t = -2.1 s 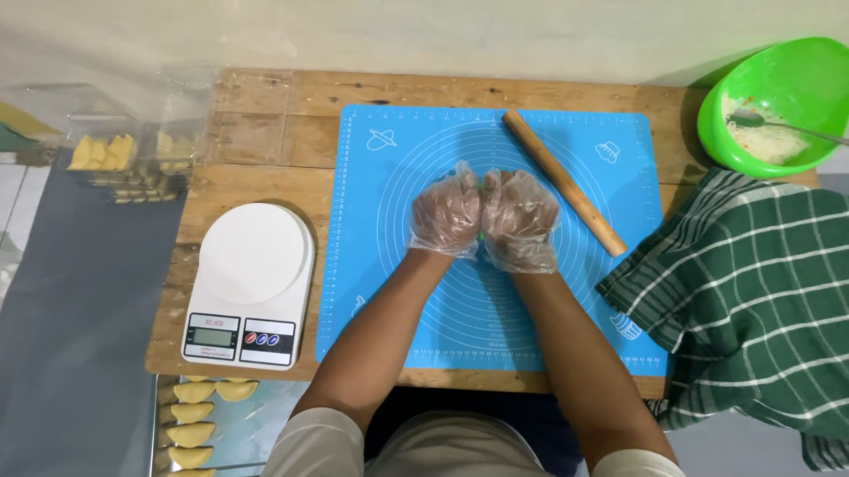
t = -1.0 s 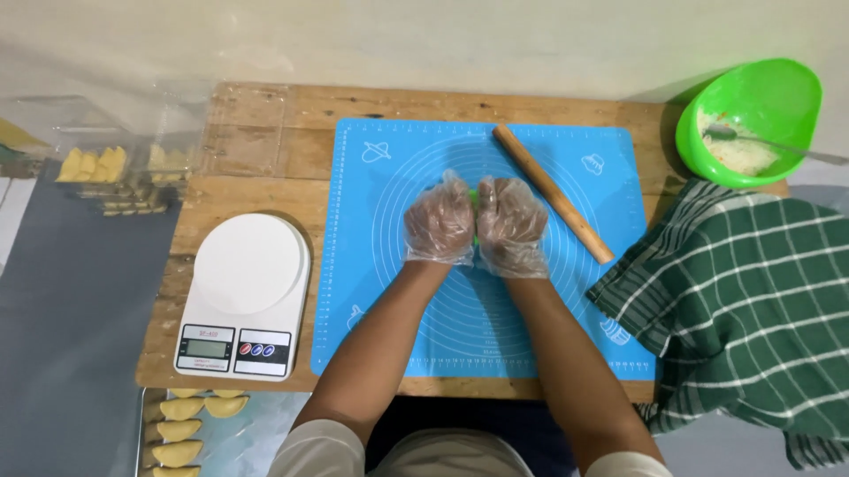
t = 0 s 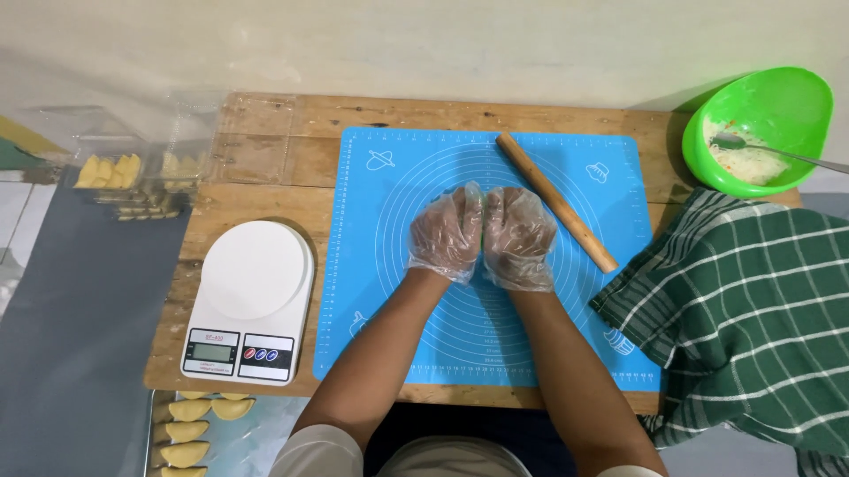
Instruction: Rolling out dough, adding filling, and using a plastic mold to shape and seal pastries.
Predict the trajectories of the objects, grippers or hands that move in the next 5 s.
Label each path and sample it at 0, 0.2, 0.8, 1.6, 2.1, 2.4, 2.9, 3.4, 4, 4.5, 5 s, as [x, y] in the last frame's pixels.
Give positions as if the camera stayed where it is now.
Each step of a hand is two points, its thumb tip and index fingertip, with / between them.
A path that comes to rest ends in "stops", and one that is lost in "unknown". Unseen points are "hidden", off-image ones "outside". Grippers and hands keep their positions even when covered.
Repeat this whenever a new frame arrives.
green plastic pastry mold: [483, 228] [482, 227] [481, 224] [483, 222] [481, 228] [474, 225] [480, 224] [475, 222] [476, 227] [516, 201] [489, 211]
left hand: [484, 189]/[476, 204] [473, 192]/[463, 218] [465, 194]/[459, 211] [469, 201]/[461, 199] [462, 198]/[458, 213] [459, 200]/[454, 206] [465, 204]/[459, 196] [458, 198]/[452, 189] [457, 199]/[456, 206] [520, 221]/[499, 193] [493, 224]/[483, 183]
right hand: [492, 194]/[500, 215] [478, 191]/[490, 216] [500, 199]/[499, 199] [488, 198]/[498, 224] [497, 201]/[504, 215] [484, 189]/[507, 205] [492, 197]/[501, 219] [491, 192]/[495, 201] [505, 206]/[526, 185] [555, 186]/[527, 179] [505, 197]/[516, 186]

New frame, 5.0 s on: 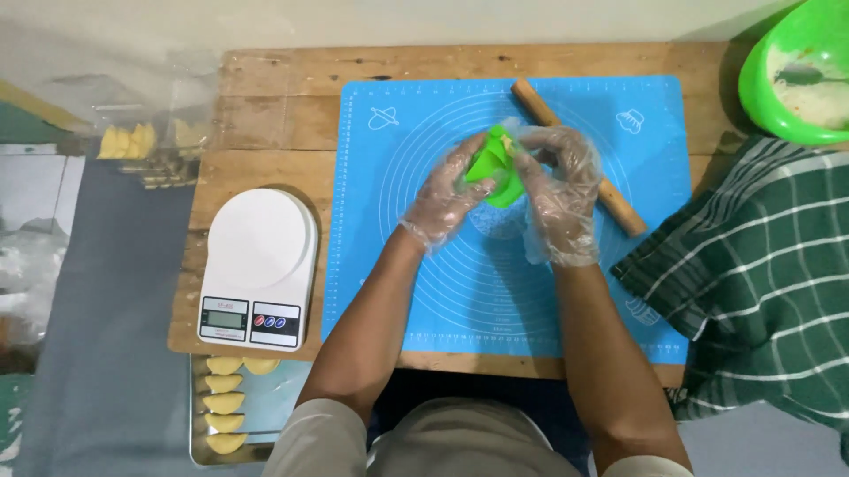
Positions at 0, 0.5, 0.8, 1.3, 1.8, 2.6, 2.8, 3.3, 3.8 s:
green plastic pastry mold: [496, 166] [487, 163] [476, 155] [455, 140] [449, 135] [440, 135] [479, 180] [482, 191] [466, 195]
small dough scrap: [508, 143] [514, 158] [500, 141] [479, 177] [482, 171] [525, 149] [556, 191] [640, 305] hidden
green checkered towel: [756, 276] [756, 276] [756, 276] [756, 276] [756, 276] [756, 276] [756, 276] [756, 276] outside
left hand: [497, 181]/[488, 135] [492, 170]/[487, 132] [474, 160]/[476, 130] [449, 138]/[453, 117] [441, 138]/[447, 116] [426, 126]/[433, 110] [490, 161]/[478, 128] [501, 179]/[485, 141] [662, 301]/[657, 281]
right hand: [508, 149]/[520, 137] [525, 144]/[529, 147] [512, 164]/[498, 147] [491, 175]/[492, 168] [474, 176]/[486, 167] [525, 145]/[525, 139] [559, 135]/[559, 131] [635, 308]/[644, 294] [670, 368]/[677, 351]

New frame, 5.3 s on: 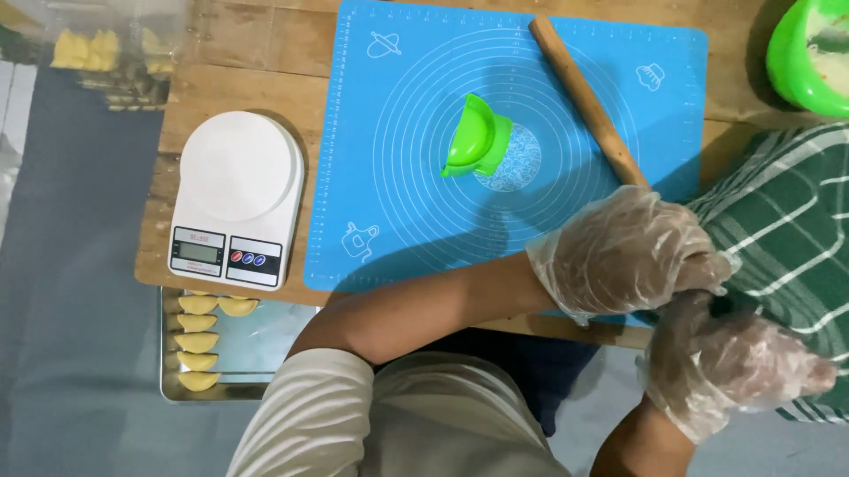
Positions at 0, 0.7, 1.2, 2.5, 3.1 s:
green plastic pastry mold: [476, 138] [489, 123] [443, 118] [432, 115] [424, 121]
half-moon pastry: hidden hidden hidden [445, 129] [429, 147]
green checkered towel: [776, 245] [750, 280] stops
left hand: [718, 258]/[703, 270] [523, 152]/[501, 95] [457, 134]/[440, 88] [420, 148]/[407, 110] [443, 161]/[418, 131]
right hand: [723, 296]/[729, 322] [540, 176]/[546, 147] [460, 132]/[455, 116] [467, 132]/[463, 115] [462, 149]/[461, 139]

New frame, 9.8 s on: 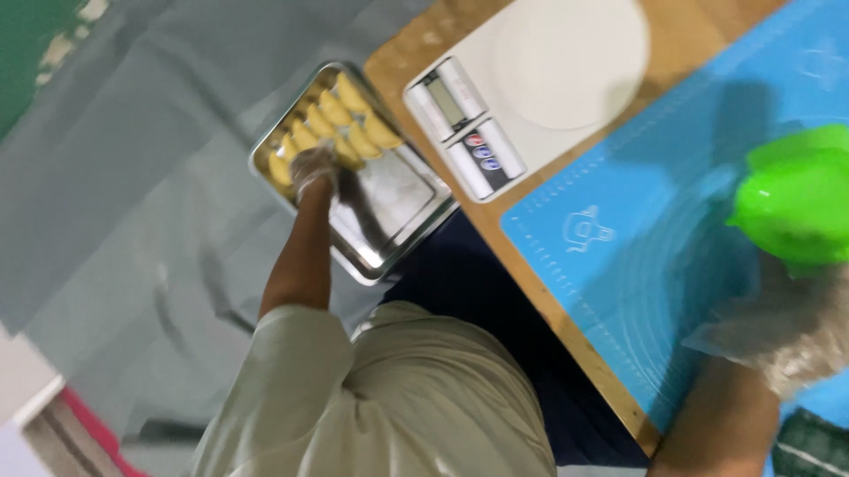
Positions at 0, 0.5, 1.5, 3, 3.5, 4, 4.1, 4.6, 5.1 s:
green plastic pastry mold: [800, 199] [769, 228] [705, 272] [680, 269] [685, 381] [702, 403] [676, 363] [668, 335] [674, 324]
white paper tissue: hidden hidden hidden outside outside [652, 377] [647, 418] [757, 347] [826, 354]
left hand: [329, 137]/[323, 150] [397, 123]/[396, 116] [684, 282]/[683, 225] [661, 276]/[645, 187] [666, 370]/[669, 328] [667, 377]/[677, 349] [659, 334]/[665, 316] [675, 309]/[681, 299] [667, 267]/[677, 252]
right hand: [742, 204]/[757, 198] outside outside outside outside [645, 400]/[657, 392] [653, 413]/[664, 413] [747, 391]/[742, 355] [822, 391]/outside

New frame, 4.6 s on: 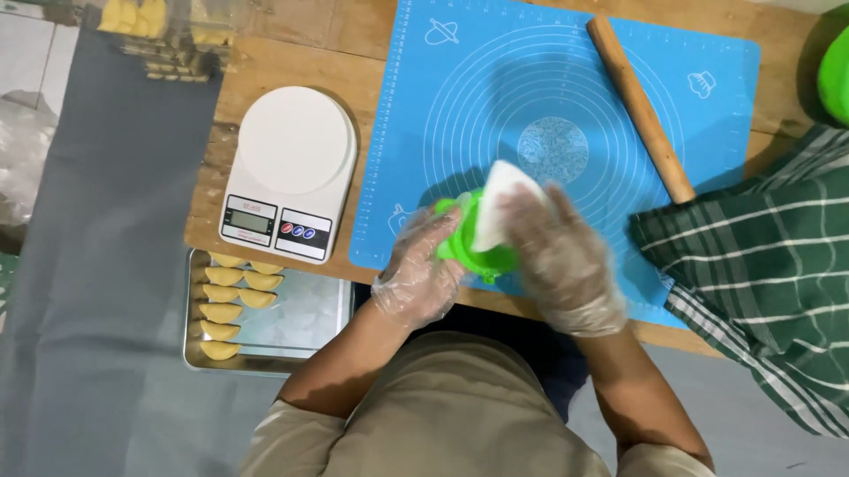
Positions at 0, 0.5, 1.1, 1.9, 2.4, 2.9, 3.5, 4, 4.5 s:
green plastic pastry mold: [475, 236] [464, 228] [421, 183] [402, 177] [405, 172] [402, 179] [405, 218] [222, 236] [251, 228]
white paper tissue: [504, 203] [516, 180] [504, 218] [438, 299] [420, 261] [407, 278] [508, 212] [635, 122] [424, 319]
left hand: [460, 218]/[464, 209] [423, 201]/[431, 187] [376, 171]/[388, 153] [371, 179]/[372, 176] [377, 190]/[370, 178] [385, 200]/[355, 178] [376, 207]/[350, 184] [243, 229]/[288, 206] [258, 253]/[315, 231]
right hand: [525, 231]/[501, 214] [554, 197]/[520, 188] [528, 208]/[526, 204] [496, 246]/[487, 221] [481, 228]/[475, 216] [451, 288]/[415, 271] [519, 217]/[514, 209] [650, 127]/[649, 131] [453, 281]/[438, 278]

